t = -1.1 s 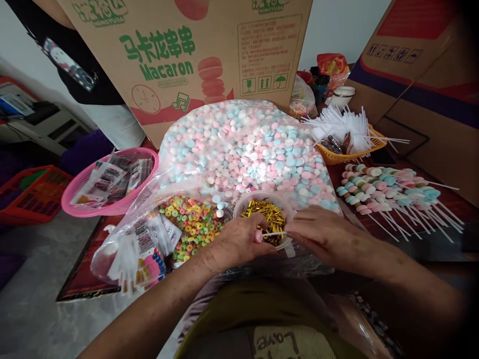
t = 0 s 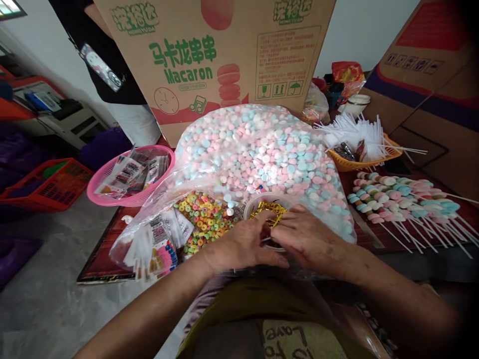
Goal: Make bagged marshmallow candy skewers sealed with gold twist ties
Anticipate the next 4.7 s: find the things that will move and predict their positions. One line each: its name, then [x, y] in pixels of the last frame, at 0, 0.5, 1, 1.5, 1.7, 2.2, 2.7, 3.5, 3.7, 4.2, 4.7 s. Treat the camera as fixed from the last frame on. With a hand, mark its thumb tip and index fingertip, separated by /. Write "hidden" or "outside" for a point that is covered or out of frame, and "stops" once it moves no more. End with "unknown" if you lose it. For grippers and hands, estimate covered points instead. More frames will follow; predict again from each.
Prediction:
pastel marshmallow skewer: [257, 245] [259, 251] [248, 263] [252, 268] [252, 270] [229, 275] [222, 237] [227, 250] [243, 244] [238, 242] [244, 247]
clear printed candy bag: [256, 247] [256, 255] [246, 269] [251, 276] [252, 274] [226, 278] [220, 240] [225, 255] [243, 250] [237, 246] [243, 252]
left hand: [275, 250]/[276, 220] [271, 247]/[265, 263] [259, 235]/[261, 257] [269, 256]/[266, 259] [266, 245]/[266, 261] [265, 262]/[256, 277] [228, 236]/[230, 243] [237, 225]/[235, 234] [249, 221]/[247, 226] [249, 215]/[246, 223] [250, 223]/[250, 238]
right hand: [278, 237]/[284, 246] [280, 231]/[289, 243] [259, 237]/[266, 252] [259, 237]/[262, 245] [266, 229]/[271, 242] [263, 255]/[261, 255] [265, 209]/[271, 218] [267, 208]/[269, 213] [258, 218]/[256, 217] [264, 219]/[257, 223] [256, 226]/[264, 192]

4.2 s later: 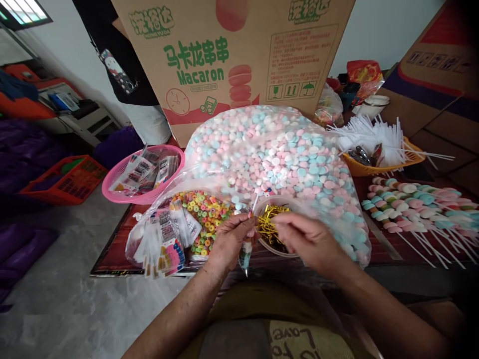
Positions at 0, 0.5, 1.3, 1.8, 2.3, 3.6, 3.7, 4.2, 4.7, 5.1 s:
pastel marshmallow skewer: [247, 246] [253, 252] [263, 211] [230, 221] [229, 226] hidden hidden hidden hidden hidden
clear printed candy bag: [246, 251] [252, 257] [263, 211] [230, 221] [230, 223] hidden hidden hidden hidden hidden
clear printed candy bag: hidden hidden hidden hidden hidden hidden hidden [230, 247] [272, 239] [281, 232]
left hand: [258, 220]/[255, 228] [260, 229]/[259, 243] [244, 222]/[237, 210] [156, 220]/[212, 218] [240, 222]/[252, 226] [210, 242]/[208, 240] [237, 231]/[235, 225] [224, 241]/[224, 245] [251, 242]/[243, 210] [278, 238]/[273, 239]
right hand: [275, 224]/[267, 228] [265, 231]/[274, 196] [266, 221]/[262, 229] [234, 243]/[239, 254] [227, 229]/[239, 245] [288, 247]/[287, 252] [262, 249]/[262, 250] [285, 211]/[269, 206] [269, 223]/[268, 229] [285, 228]/[291, 237]

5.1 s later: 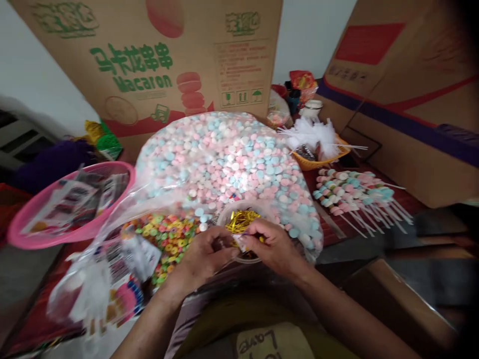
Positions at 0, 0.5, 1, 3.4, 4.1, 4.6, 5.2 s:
clear printed candy bag: [239, 242] [234, 230] [221, 235] [206, 268] [206, 296] [225, 263] [225, 263]
pastel marshmallow skewer: hidden hidden [271, 209] [227, 259] [222, 278] [234, 261] [225, 263]
left hand: [237, 250]/[233, 251] [229, 240]/[235, 240] [206, 245]/[214, 241] [212, 291]/[212, 284] outside/[203, 322] [231, 270]/[221, 259] [227, 285]/[233, 267]
right hand: [242, 238]/[249, 246] [329, 189]/[334, 201] [309, 211]/[299, 207] [268, 246]/[258, 253] [261, 259]/[248, 253] [264, 258]/[254, 263] [251, 250]/[255, 260]

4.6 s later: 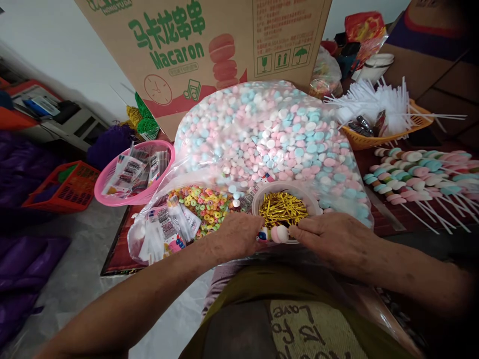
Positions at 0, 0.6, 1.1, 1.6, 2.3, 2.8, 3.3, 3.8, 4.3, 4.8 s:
clear printed candy bag: [262, 235] [265, 234] [265, 231] [258, 247] [256, 231] [249, 234] [243, 236] [251, 232] [238, 240] [244, 243]
pastel marshmallow skewer: [272, 234] [265, 234] [265, 231] [258, 245] [257, 229] [250, 231] [244, 233] [251, 229] [238, 236] [245, 239]
left hand: [269, 243]/[257, 232] [269, 254]/[272, 240] [281, 246]/[283, 232] [264, 225]/[269, 228] [265, 231]/[262, 246] [266, 258]/[265, 259] [252, 226]/[254, 233] [263, 213]/[263, 207] [249, 222]/[249, 223] [252, 220]/[253, 222]
right hand: [309, 236]/[295, 239] [296, 226]/[297, 236] [286, 226]/[282, 235] [291, 207]/[276, 195] [275, 220]/[269, 224] [279, 262]/[282, 275] [280, 207]/[282, 216] [285, 191]/[284, 200] [285, 204]/[285, 211] [271, 212]/[273, 218]

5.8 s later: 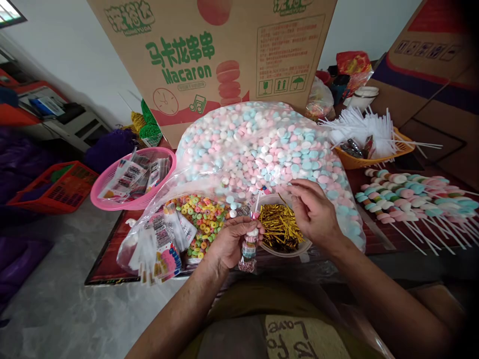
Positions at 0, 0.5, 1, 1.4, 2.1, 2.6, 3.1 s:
clear printed candy bag: [249, 247] [223, 244] [209, 248] [243, 237] [251, 248] [247, 254] [243, 257]
pastel marshmallow skewer: [250, 244] [223, 241] [209, 245] [243, 235] [252, 245] [247, 251] [243, 253]
gold twist tie: hidden [250, 247] [243, 204] [275, 206] [257, 219] [254, 227] [248, 225]
left hand: [260, 224]/[259, 225] [229, 222]/[229, 223] [214, 231]/[213, 232] [257, 216]/[256, 218] [261, 230]/[271, 225] [253, 229]/[253, 227] [249, 226]/[243, 226]
right hand: [286, 202]/[279, 195] [254, 244]/[259, 250] [252, 207]/[254, 217] [275, 210]/[273, 216] [259, 226]/[251, 200] [253, 229]/[253, 224] [248, 227]/[266, 242]

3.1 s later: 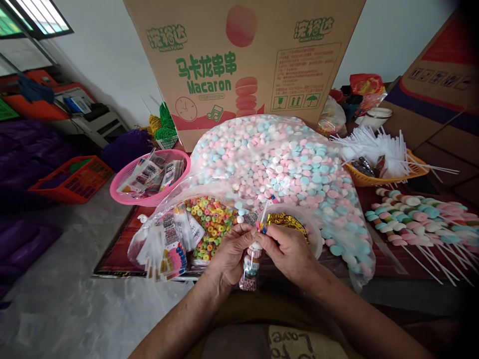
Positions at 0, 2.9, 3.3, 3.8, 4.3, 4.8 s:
clear printed candy bag: hidden [269, 198] [282, 248] [309, 244] [289, 234] [281, 235]
left hand: [260, 233]/[252, 233] [267, 204]/[262, 206] [275, 256]/[276, 260] [301, 253]/[302, 260] [275, 241]/[282, 241] [267, 242]/[279, 238]
right hand: [258, 235]/[275, 251] [440, 288]/[420, 272] [285, 239]/[287, 251] [313, 245]/[326, 261] [389, 225]/[397, 240] [413, 244]/[407, 252]

